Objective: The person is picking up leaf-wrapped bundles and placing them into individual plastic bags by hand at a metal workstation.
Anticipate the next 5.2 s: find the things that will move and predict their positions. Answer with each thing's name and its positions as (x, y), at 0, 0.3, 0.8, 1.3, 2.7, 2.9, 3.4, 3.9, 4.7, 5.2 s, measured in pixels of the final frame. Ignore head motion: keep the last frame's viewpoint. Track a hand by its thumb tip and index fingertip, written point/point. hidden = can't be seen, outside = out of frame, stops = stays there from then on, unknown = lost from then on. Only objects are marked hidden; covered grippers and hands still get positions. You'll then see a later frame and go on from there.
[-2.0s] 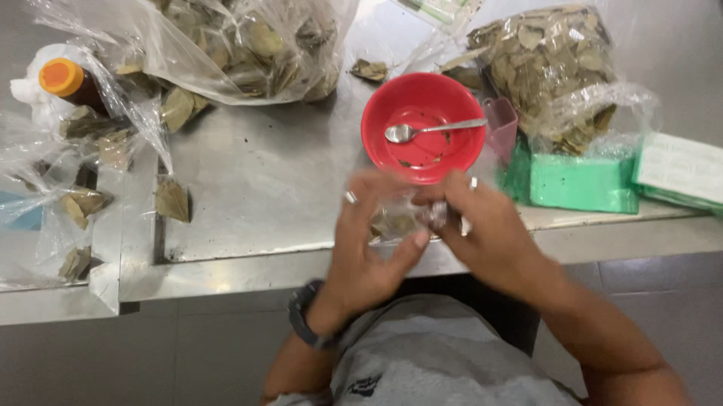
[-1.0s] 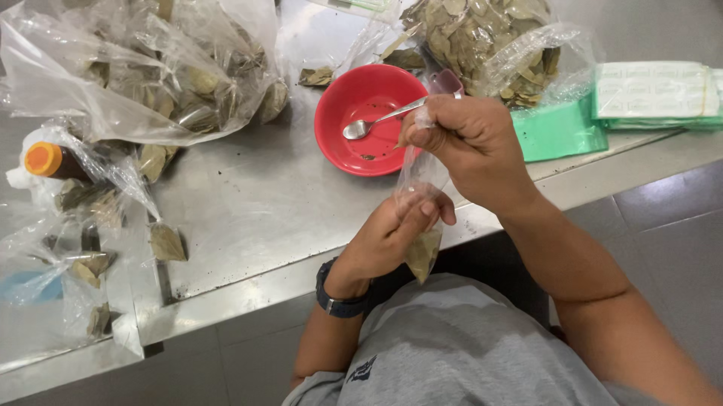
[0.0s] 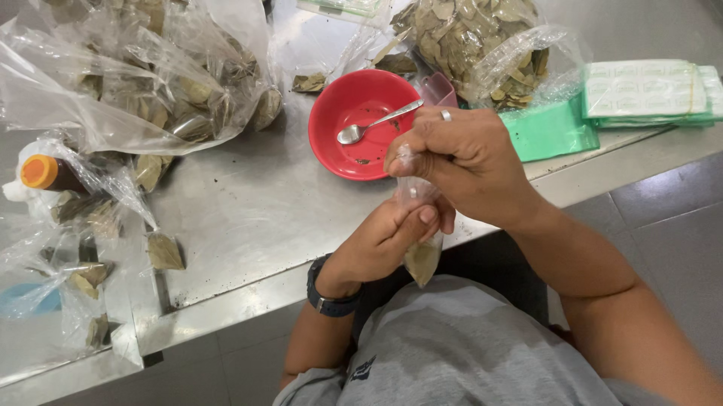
small clear bag of dried leaves: (421, 235) (425, 236) (395, 180) (395, 190) (384, 253) (382, 240) (364, 228) (373, 205) (409, 222) (381, 196)
left hand: (433, 210)/(448, 227) (443, 218)/(451, 242) (364, 144)/(380, 169) (378, 163)/(399, 171) (397, 267)/(388, 262) (382, 259)/(377, 254) (366, 234)/(358, 226) (367, 236)/(367, 223) (407, 226)/(406, 218) (396, 213)/(391, 212)
right hand: (397, 158)/(397, 163) (413, 150)/(413, 152) (396, 209)/(395, 203) (407, 219)/(409, 186) (482, 228)/(473, 223) (520, 173)/(509, 163) (509, 164)/(505, 165) (410, 261)/(403, 262) (434, 216)/(422, 220) (406, 230)/(409, 213)

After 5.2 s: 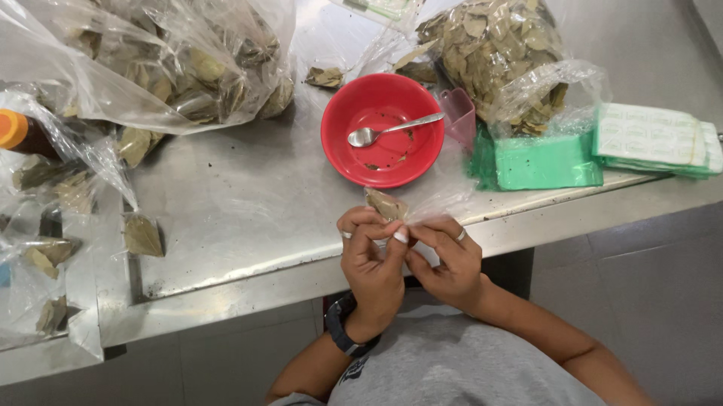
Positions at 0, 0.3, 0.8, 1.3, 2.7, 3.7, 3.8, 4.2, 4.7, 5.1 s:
small clear bag of dried leaves: (390, 210) (400, 219) (395, 219) (387, 213) (307, 273) (284, 201) (226, 189) (244, 174) stops
left hand: (405, 230)/(400, 228) (413, 239)/(406, 231) (415, 244)/(412, 237) (392, 224)/(387, 227) (288, 255)/(307, 259) (272, 202)/(269, 201) (243, 167)/(241, 170) (362, 268)/(369, 248) (402, 235)/(405, 243) (419, 178)/(414, 170)
right hand: (410, 247)/(416, 230) (416, 239)/(419, 232) (420, 243)/(412, 230) (398, 245)/(402, 226) (327, 270)/(326, 254) (381, 286)/(379, 266) (384, 288)/(382, 269) (393, 296)/(389, 274) (448, 315)/(440, 292) (506, 210)/(502, 198)

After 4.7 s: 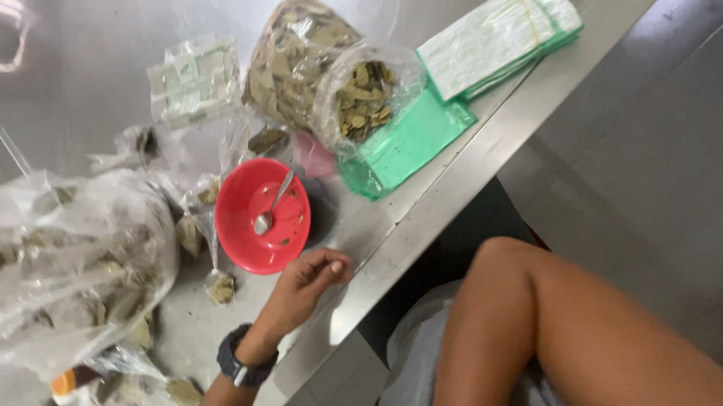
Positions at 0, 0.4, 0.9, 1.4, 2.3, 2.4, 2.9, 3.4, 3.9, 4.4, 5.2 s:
green pack of plastic bags: (416, 141) (416, 141) (358, 160) (361, 183) (328, 202) (305, 224) (305, 224) (305, 224) (305, 224) (305, 224) (322, 193)
left hand: (339, 265)/(351, 266) (330, 202)/(328, 194) (328, 188)/(333, 191) (352, 215)/(355, 204) (338, 206)/(338, 205) (339, 209)/(334, 202) (353, 222)/(332, 205) (351, 201)/(350, 192) (365, 196)/(353, 195) (365, 196)/(344, 191) (350, 200)/(336, 194)
right hand: (388, 330)/(367, 315) (412, 182)/(405, 172) (403, 148)/(402, 127) (414, 158)/(409, 122) (426, 129)/(424, 115) (398, 164)/(385, 146) (381, 186)/(362, 173) (382, 184)/(362, 172) (383, 188)/(362, 173) (363, 229)/(310, 191) (362, 216)/(341, 195)

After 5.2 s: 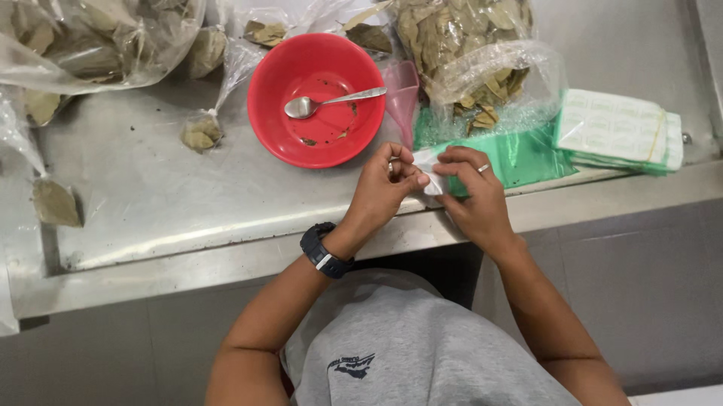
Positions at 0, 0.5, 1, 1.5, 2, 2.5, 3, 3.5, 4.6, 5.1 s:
green pack of plastic bags: (499, 161) (501, 163) (499, 161) (502, 158) (489, 172) stops
small clear plastic bag: hidden hidden (442, 174) (423, 172) (385, 180) (371, 188) (160, 201) (323, 179) (332, 199) (337, 189)
left hand: (426, 176)/(412, 160) (424, 175)/(401, 165) (429, 174)/(425, 182) (409, 164)/(404, 168) (376, 180)/(370, 171) (362, 177)/(361, 186) (85, 196)/(90, 197) (369, 208)/(363, 172) (292, 186)/(285, 181) (360, 216)/(352, 216)
right hand: (427, 199)/(435, 167) (420, 203)/(422, 178) (459, 176)/(462, 173) (438, 183)/(422, 150) (408, 211)/(418, 144) (393, 188)/(392, 145) (400, 181)/(399, 151) (357, 222)/(364, 179) (374, 195)/(391, 201) (375, 194)/(381, 195)

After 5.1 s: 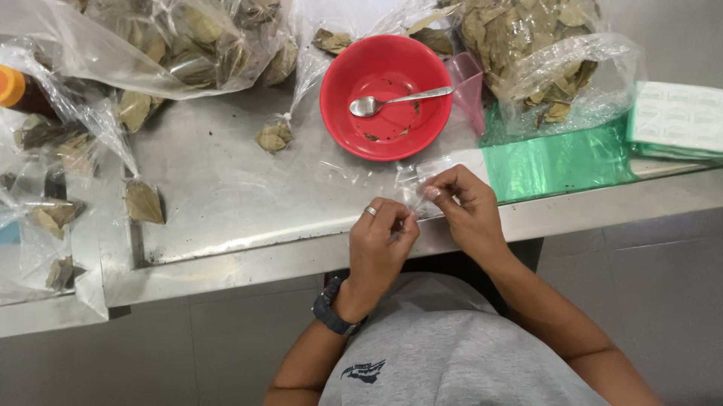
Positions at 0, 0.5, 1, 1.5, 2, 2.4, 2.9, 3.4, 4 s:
red plastic bowl with spoon: (385, 98) (385, 98) (385, 98) (385, 98) (387, 91) (375, 50) stops
small clear plastic bag: (390, 188) (387, 185) (413, 197) (400, 190) (158, 268) (359, 178) (406, 191) (433, 171) (447, 178)
large dried bay leaves: hidden hidden hidden hidden hidden hidden hidden (571, 109) (578, 146)
left hand: (413, 214)/(405, 213) (409, 203)/(403, 212) (400, 206)/(401, 210) (403, 225)/(391, 223) (146, 286)/(150, 295) (399, 195)/(390, 200) (436, 203)/(425, 198) (440, 159)/(441, 151) (473, 171)/(466, 173)
right hand: (425, 193)/(432, 194) (436, 178)/(440, 172) (422, 195)/(433, 193) (424, 207)/(430, 203) (416, 149)/(416, 139) (406, 225)/(404, 189) (517, 145)/(514, 139) (579, 102)/(577, 96) (617, 144)/(622, 139)

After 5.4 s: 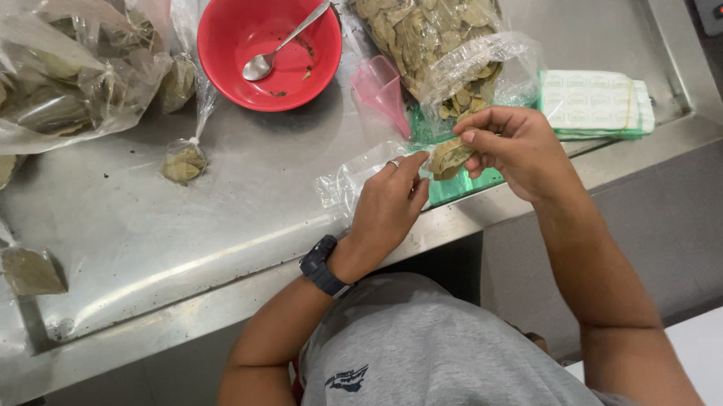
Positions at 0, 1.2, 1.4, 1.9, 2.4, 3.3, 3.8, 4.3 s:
small clear plastic bag: (361, 180) (398, 178) (399, 179) (401, 173) (399, 177) (404, 168) stops
small dried bay leaf: hidden hidden (478, 108) (488, 113) (425, 145) (415, 154) hidden hidden
small dried bay leaf: hidden hidden hidden hidden hidden hidden (485, 109) (509, 97)
left hand: (428, 182)/(426, 154) (415, 160)/(411, 149) (414, 162)/(411, 151) (418, 158)/(416, 145) (421, 158)/(417, 147) (412, 153)/(405, 144) stops
right hand: (468, 133)/(461, 129) (463, 127)/(491, 88) (470, 121)/(479, 93) (498, 112)/(490, 109) (426, 148)/(423, 139) (468, 123)/(482, 96) (479, 117)/(488, 105) (494, 104)/(496, 96)

